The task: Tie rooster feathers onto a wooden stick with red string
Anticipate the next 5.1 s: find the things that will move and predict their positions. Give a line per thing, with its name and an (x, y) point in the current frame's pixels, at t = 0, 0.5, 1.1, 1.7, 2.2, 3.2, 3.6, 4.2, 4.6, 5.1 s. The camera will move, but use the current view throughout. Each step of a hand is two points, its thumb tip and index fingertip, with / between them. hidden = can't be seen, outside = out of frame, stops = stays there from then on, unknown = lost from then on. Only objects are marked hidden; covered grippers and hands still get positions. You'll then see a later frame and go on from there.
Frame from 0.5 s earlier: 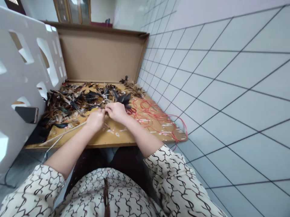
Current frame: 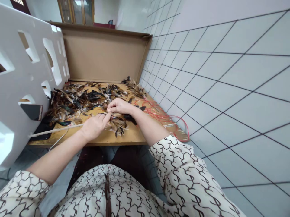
wooden stick with tied feathers: (106, 119) (105, 107) (96, 108) (96, 109) (98, 102) (95, 100) (97, 100) (99, 103) stops
long red string: (152, 112) (148, 114) (145, 116) (145, 114) (147, 112) stops
golden feather tuft: hidden hidden hidden hidden hidden (108, 96) (114, 89) (103, 98) stops
left hand: (105, 120)/(110, 114) (105, 113)/(104, 113) (96, 111)/(95, 111) (97, 109)/(96, 110) (97, 103)/(99, 103) (96, 101)/(97, 100) (98, 102)/(100, 100) (101, 103)/(102, 102) stops

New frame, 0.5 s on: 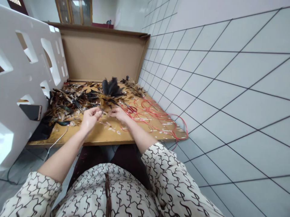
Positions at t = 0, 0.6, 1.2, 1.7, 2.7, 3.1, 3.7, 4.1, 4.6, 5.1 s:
wooden stick with tied feathers: (104, 107) (95, 107) (95, 108) (97, 101) (94, 100) (96, 100) (98, 103) stops
golden feather tuft: hidden hidden hidden hidden (107, 96) (113, 89) (102, 98) stops
left hand: (104, 112)/(103, 112) (95, 111)/(94, 110) (96, 109)/(95, 110) (96, 103)/(98, 102) (95, 101)/(96, 100) (97, 102)/(99, 100) (100, 103)/(101, 102) stops

